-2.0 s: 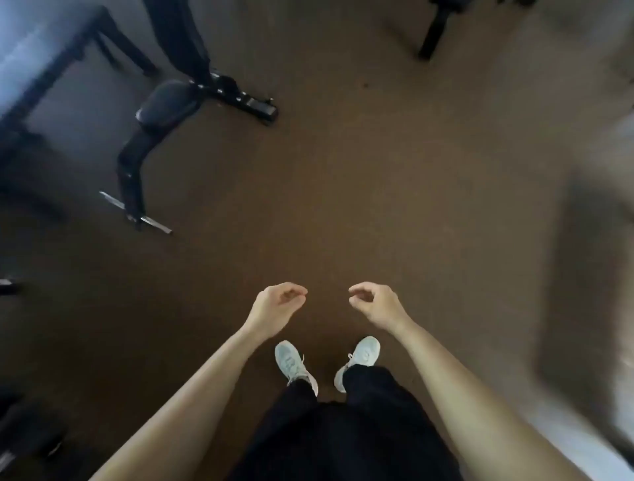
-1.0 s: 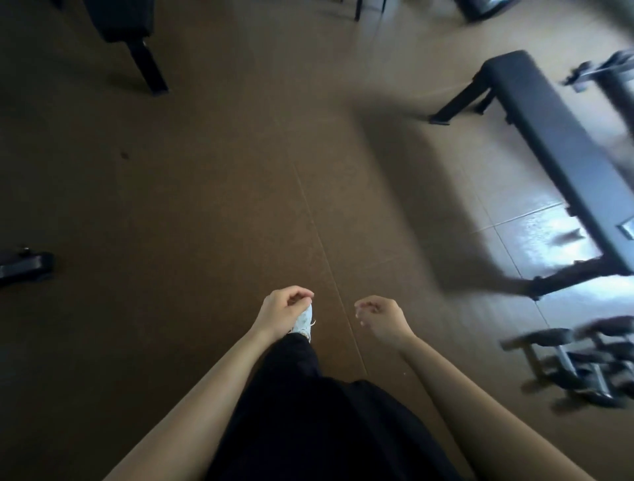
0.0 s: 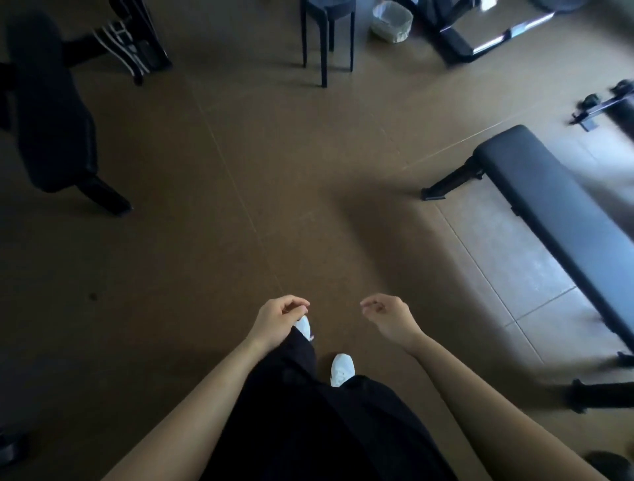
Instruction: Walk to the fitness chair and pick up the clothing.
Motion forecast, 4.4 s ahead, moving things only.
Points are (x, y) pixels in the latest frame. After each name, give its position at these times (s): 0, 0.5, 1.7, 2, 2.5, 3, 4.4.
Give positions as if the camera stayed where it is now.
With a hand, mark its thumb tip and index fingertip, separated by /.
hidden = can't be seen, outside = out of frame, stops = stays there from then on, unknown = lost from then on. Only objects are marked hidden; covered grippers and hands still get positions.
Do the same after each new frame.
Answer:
left hand: (304, 312)/(310, 310) (295, 135)/(300, 135) outside outside outside outside outside
right hand: (367, 310)/(362, 309) (347, 146)/(347, 141) outside outside outside outside outside

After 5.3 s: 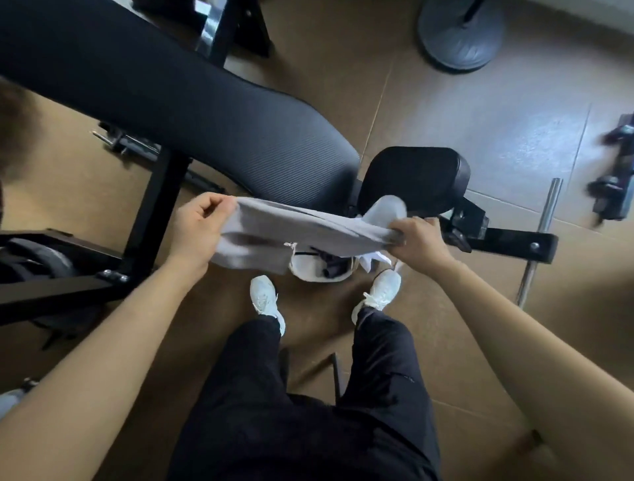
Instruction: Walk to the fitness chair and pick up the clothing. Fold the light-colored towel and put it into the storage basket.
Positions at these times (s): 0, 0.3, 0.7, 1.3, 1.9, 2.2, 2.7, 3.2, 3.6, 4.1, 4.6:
light gray towel: (302, 230) (310, 270) (319, 270) (289, 294) (302, 264) (302, 264) (304, 252) (300, 247) (309, 242) (316, 265) (321, 300)
dark purple towel: (335, 264) (335, 264) (335, 264) (335, 264) (335, 264) (317, 264) (323, 250) (316, 173) (324, 174) stops
white cloth: (372, 261) (372, 261) (372, 261) (343, 265) (356, 232) (358, 261) (350, 254) (340, 211) (347, 203) (344, 231) (344, 231)
left hand: (232, 201)/(238, 205) (257, 241)/(259, 244) (321, 280)/(320, 263) (295, 278)/(296, 277) (301, 255)/(303, 255) (300, 254)/(302, 253) (297, 241)/(299, 243) (293, 235)/(294, 238) (300, 231)/(301, 234) (319, 253)/(319, 255) (319, 296)/(322, 290)
right hand: (391, 246)/(396, 242) (366, 276)/(359, 265) (326, 270)/(324, 267) (340, 275)/(347, 262) (347, 245)/(343, 241) (352, 242)/(349, 234) (354, 220)/(358, 204) (337, 211)/(338, 192) (330, 227)/(332, 205) (328, 268)/(327, 268) (345, 301)/(346, 296)

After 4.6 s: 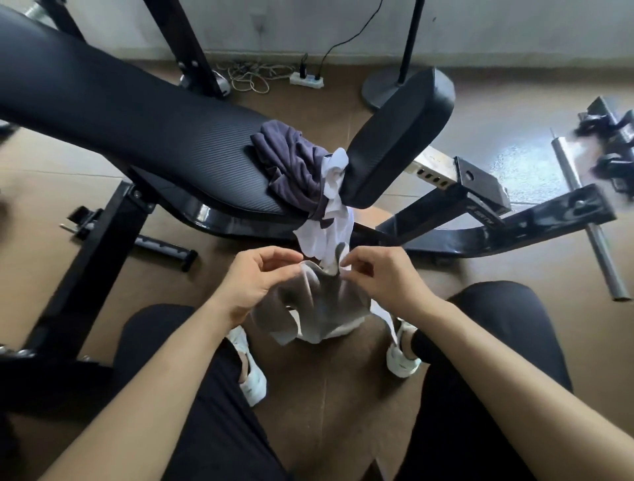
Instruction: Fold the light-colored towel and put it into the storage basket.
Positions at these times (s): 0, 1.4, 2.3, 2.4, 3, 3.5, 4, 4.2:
light gray towel: (312, 303) (306, 308) (316, 313) (314, 314) (300, 289) (297, 297) (309, 276) (313, 288)
left hand: (299, 271)/(302, 260) (302, 279)/(308, 272) (316, 290)/(315, 274) (312, 285)/(314, 274) (254, 261)/(258, 256) (233, 265)/(238, 260) (230, 263)/(234, 258) (243, 278)/(248, 274)
right hand: (343, 272)/(343, 265) (335, 289)/(319, 274) (315, 282)/(325, 284) (313, 284)/(323, 284) (343, 312)/(343, 310) (372, 290)/(363, 281) (382, 256)/(379, 252) (382, 274)/(379, 272)

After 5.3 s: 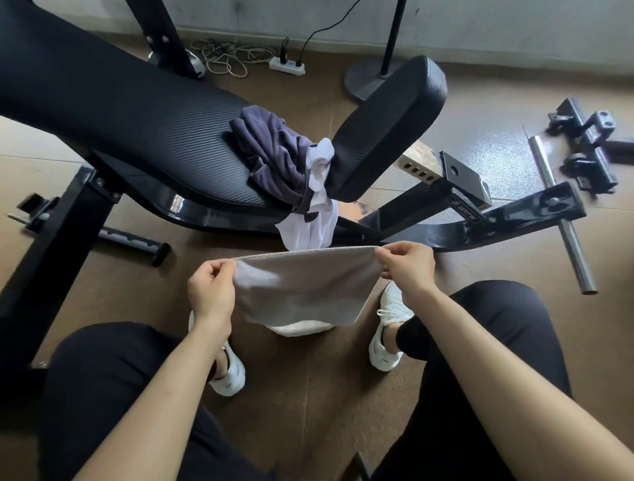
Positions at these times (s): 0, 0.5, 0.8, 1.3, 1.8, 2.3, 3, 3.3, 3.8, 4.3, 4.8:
light gray towel: (307, 288) (311, 295) (314, 291) (299, 295) (300, 294) (299, 292) (324, 304) (301, 297) (271, 291) (273, 290) (301, 291)
left hand: (228, 264)/(235, 263) (263, 266)/(266, 265) (302, 279)/(306, 269) (298, 276)/(292, 266) (277, 282)/(282, 271) (255, 277)/(259, 267) (313, 284)/(312, 276) (300, 272)/(299, 267) (216, 249)/(220, 245) (194, 260)/(201, 269) (262, 275)/(259, 274)
right hand: (379, 250)/(378, 253) (354, 262)/(354, 266) (321, 277)/(320, 269) (323, 290)/(300, 268) (327, 286)/(323, 280) (337, 269)/(332, 251) (318, 279)/(317, 267) (320, 299)/(310, 282) (331, 309)/(332, 303) (346, 279)/(351, 285) (342, 271)/(340, 267)

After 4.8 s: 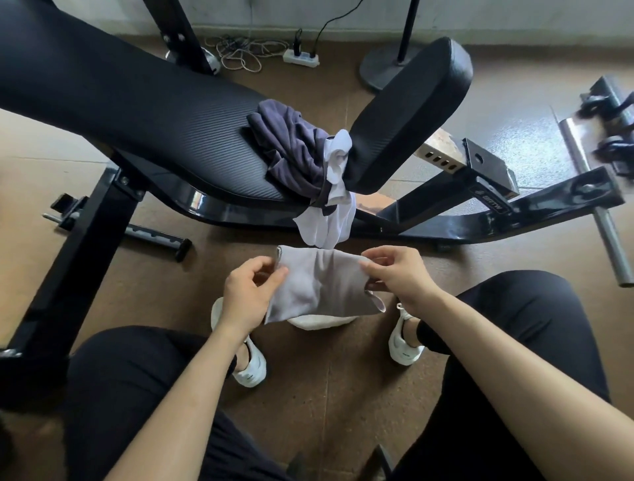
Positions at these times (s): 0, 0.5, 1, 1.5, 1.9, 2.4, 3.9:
light gray towel: (322, 285) (336, 281) (324, 287) (319, 275) (294, 268) (294, 261) (315, 262)
left hand: (283, 268)/(280, 268) (325, 281)/(321, 271) (326, 276)/(303, 255) (287, 258)/(290, 247) (250, 248)/(261, 247) (244, 249)/(251, 247) (303, 262)/(269, 226)
right hand: (363, 263)/(362, 259) (340, 262)/(341, 251) (338, 279)/(320, 249) (340, 271)/(340, 242) (328, 284)/(329, 249) (356, 272)/(354, 262) (336, 282)/(333, 232)

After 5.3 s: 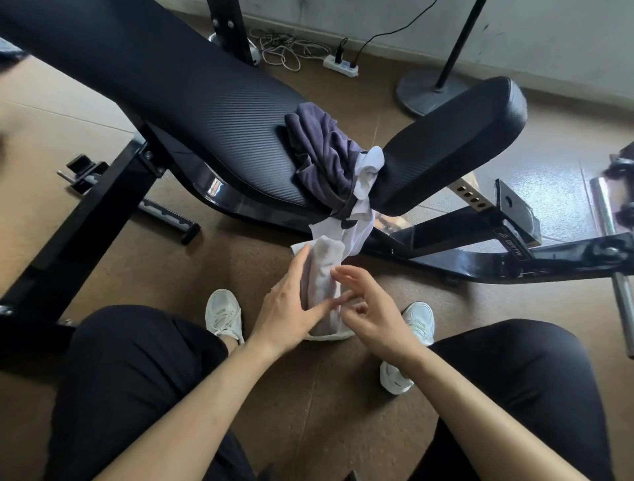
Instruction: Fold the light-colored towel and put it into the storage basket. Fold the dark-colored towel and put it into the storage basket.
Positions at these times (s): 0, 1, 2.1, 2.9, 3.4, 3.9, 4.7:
light gray towel: (323, 281) (326, 305) (298, 304) (302, 293) stops
dark purple towel: (323, 157) (323, 157) (323, 157) (323, 157) (323, 157) (325, 142) (304, 140)
left hand: (339, 300)/(311, 240) (313, 307)/(304, 298) (278, 288)/(280, 290) (318, 233)/(321, 232) (352, 207)/(345, 198) (333, 199)/(329, 193) (253, 129)/(253, 131)
right hand: (344, 310)/(336, 269) (322, 322)/(324, 282) (293, 318)/(299, 286) (345, 225)/(345, 224) (356, 209)/(357, 177) (355, 197)/(351, 178) (321, 190)/(339, 161)

